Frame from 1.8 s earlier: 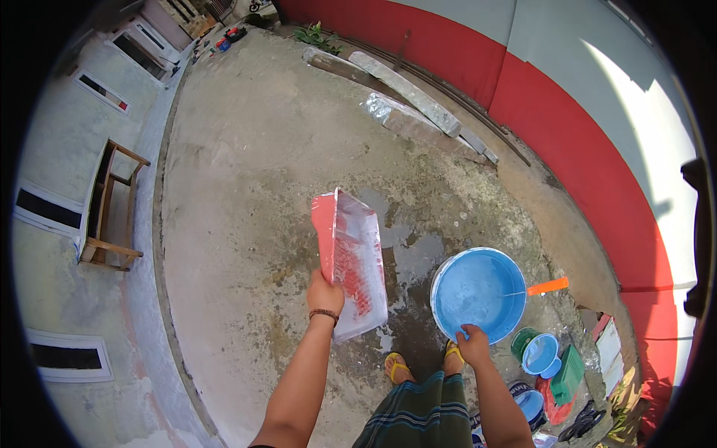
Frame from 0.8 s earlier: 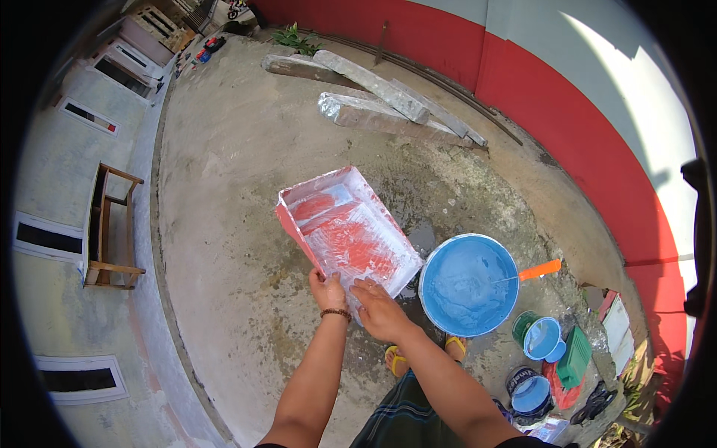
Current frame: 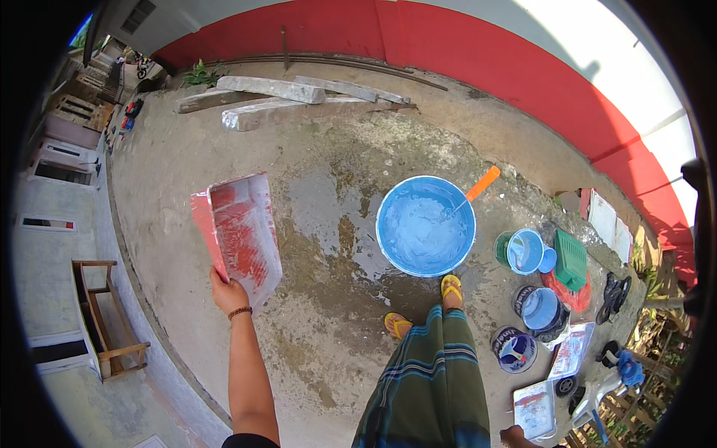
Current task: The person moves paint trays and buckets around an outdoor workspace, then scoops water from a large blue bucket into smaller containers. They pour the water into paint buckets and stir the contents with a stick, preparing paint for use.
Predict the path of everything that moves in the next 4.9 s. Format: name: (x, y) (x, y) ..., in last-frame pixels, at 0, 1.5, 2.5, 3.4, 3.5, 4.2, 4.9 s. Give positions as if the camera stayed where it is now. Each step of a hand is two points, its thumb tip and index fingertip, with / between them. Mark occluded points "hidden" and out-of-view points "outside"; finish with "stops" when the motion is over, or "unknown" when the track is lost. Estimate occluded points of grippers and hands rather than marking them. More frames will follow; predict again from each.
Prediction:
red paint tray with white stains: (240, 239) outside (452, 426) (421, 372) (425, 368) (451, 333) (461, 332)
wide blue paintbrush: (512, 348) (512, 348) (512, 348) (512, 348) (512, 348) (519, 355) (504, 369)
left hand: (228, 283)/(213, 267) (334, 401)/(329, 395) (415, 421)/(414, 416) (381, 370)/(378, 363) (386, 369)/(383, 362) (416, 346)/(415, 337) (426, 352)/(423, 341)
right hand: (501, 433)/(508, 434) outside outside/(449, 445) (469, 423)/(468, 419) (476, 412)/(476, 408) (518, 372)/(522, 369) (506, 380)/(510, 377)

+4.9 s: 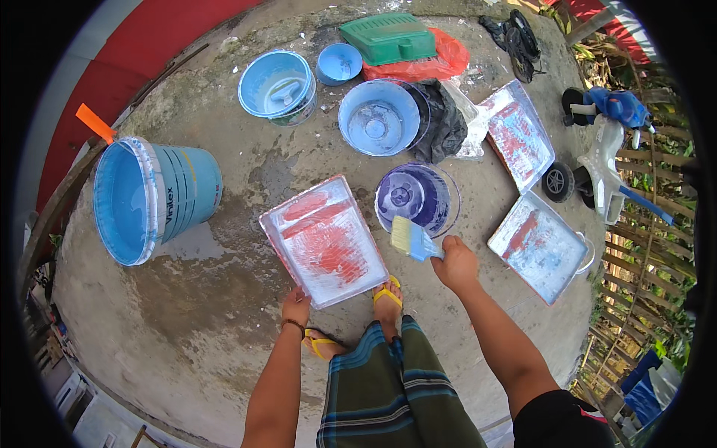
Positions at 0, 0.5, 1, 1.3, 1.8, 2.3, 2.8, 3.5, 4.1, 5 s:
purple paint bucket: (412, 199) (441, 203) (652, 112) hidden (457, 219) (437, 235) (437, 235) (437, 235) hidden hidden
wide blue paintbrush: (417, 241) (428, 225) (424, 226) (422, 227) (419, 228) (438, 268) (438, 238) hidden hidden hidden
left hand: (309, 296)/(300, 285) (310, 372)/(307, 365) (297, 384)/(296, 373) (306, 393)/(303, 382) (312, 427)/(310, 420) (315, 430)/(312, 421) (295, 443)/(295, 440) outside outside (101, 404)/(103, 402)
right hand: (440, 252)/(442, 242) (444, 239)/(443, 220) (663, 157)/(652, 135) unknown

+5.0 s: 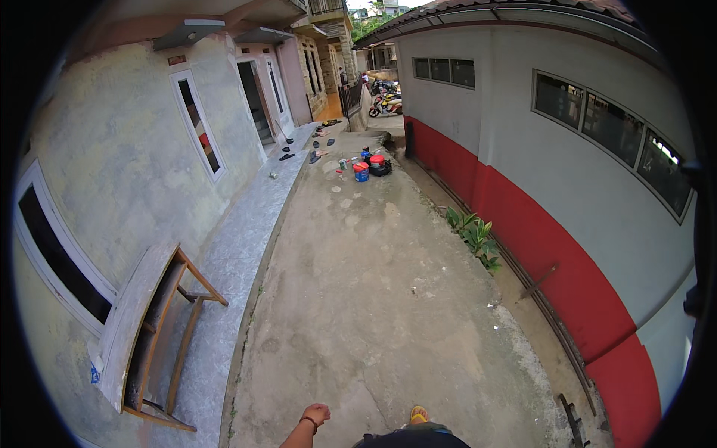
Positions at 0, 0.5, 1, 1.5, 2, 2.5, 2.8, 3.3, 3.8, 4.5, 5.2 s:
paintbrush with orange handle: hidden hidden (361, 166) (361, 166) (361, 166) (361, 166) (360, 166) (370, 176) (374, 161) stops
left hand: (327, 408)/(327, 409) (302, 335)/(303, 339) (305, 245)/(306, 247) (290, 218)/(291, 221) (301, 172)/(301, 173) (314, 162)/(314, 164) (333, 160)/(335, 161) (337, 167)/(338, 168) (343, 169)/(344, 171) (332, 171)/(333, 174) (318, 166)/(318, 168)
right hand: outside (433, 266)/(436, 268) (416, 243)/(428, 245) (367, 167)/(370, 169) (366, 179)/(369, 182) (358, 153)/(360, 155) (359, 168)/(361, 169) (366, 177)/(366, 178) (373, 164)/(376, 163) (371, 176)/(369, 178) (358, 163)/(358, 165)

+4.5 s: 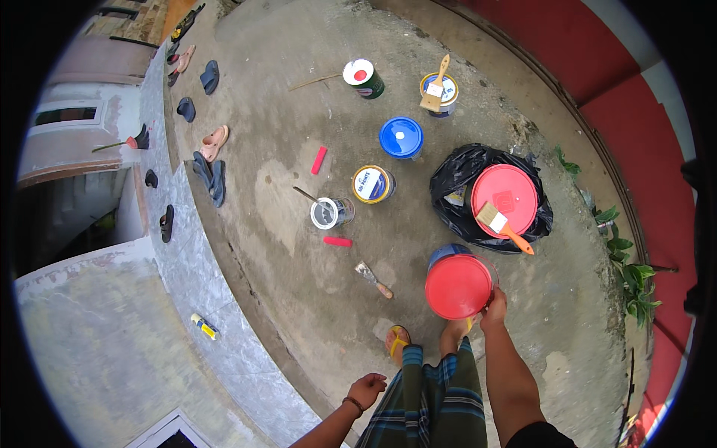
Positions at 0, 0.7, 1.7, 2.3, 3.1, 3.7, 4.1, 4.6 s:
blue paint pail with red rim: (456, 278) (466, 327) outside (450, 367) (430, 395) (386, 429) (322, 435) outside
red lid with green-coated underside: (458, 287) (469, 333) outside (453, 390) (427, 408) (376, 432) (323, 433) outside
pink roller sleeve: (337, 241) (337, 241) (337, 241) (294, 205) (394, 239) hidden hidden hidden
pink roller sleeve: (319, 160) (319, 160) (319, 160) (319, 160) (415, 239) (457, 199) hidden hidden
left hand: (382, 384)/(385, 380) (332, 411)/(336, 406) (327, 281)/(328, 272) (300, 209)/(295, 206) (398, 249)/(396, 246) (373, 295)/(376, 290) (293, 281)/(295, 274) (533, 394)/(530, 386)
right hand: (496, 285)/(489, 286) (472, 342)/(472, 341) outside (447, 420)/(448, 431) (415, 435)/(419, 439) outside outside/(319, 445) outside

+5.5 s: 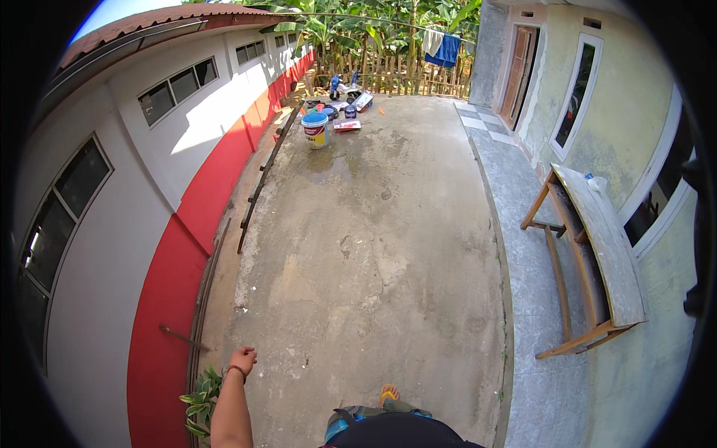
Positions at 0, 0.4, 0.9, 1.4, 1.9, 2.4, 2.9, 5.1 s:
blue paint pail with red rim: (469, 426) (468, 341) (459, 238) (447, 177) (416, 134) (378, 119) (344, 129) (339, 131)
red lid with green-coated underside: (471, 425) (468, 339) (458, 236) (446, 176) (415, 133) (377, 118) (343, 127) (343, 116)
left hand: (254, 353)/(253, 351) (255, 335)/(257, 340) (303, 168)/(302, 170) (310, 174)/(310, 178) (341, 129)/(340, 133) (343, 143)/(343, 146) (338, 126)/(338, 129) (340, 120)/(339, 123)
right hand: (462, 428)/(462, 432) (458, 329)/(459, 333) (458, 237)/(458, 240) (449, 179)/(451, 182) (417, 132)/(418, 133) (379, 117)/(381, 118) (346, 126)/(347, 128) (350, 110)/(348, 110)

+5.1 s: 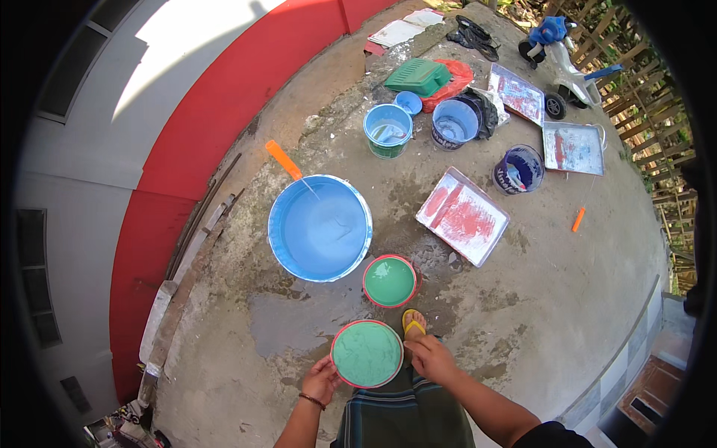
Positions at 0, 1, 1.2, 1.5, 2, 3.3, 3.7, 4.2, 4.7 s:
red lid with green-coated underside: (366, 354) (335, 353) (352, 385) (408, 393) (438, 385) (466, 372) stops
left hand: (335, 365)/(336, 355) (318, 380)/(315, 370) (344, 413)/(340, 406) (407, 422)/(402, 417) (440, 414)/(435, 411) (478, 397)/(472, 396) stops
right hand: (412, 356)/(408, 347) (350, 238)/(351, 238) (337, 234)/(341, 235) (342, 226)/(349, 228) (360, 267)/(371, 272) (381, 285)/(387, 286) (344, 225)/(349, 226) (345, 260)/(355, 252) (379, 269)/(377, 271)

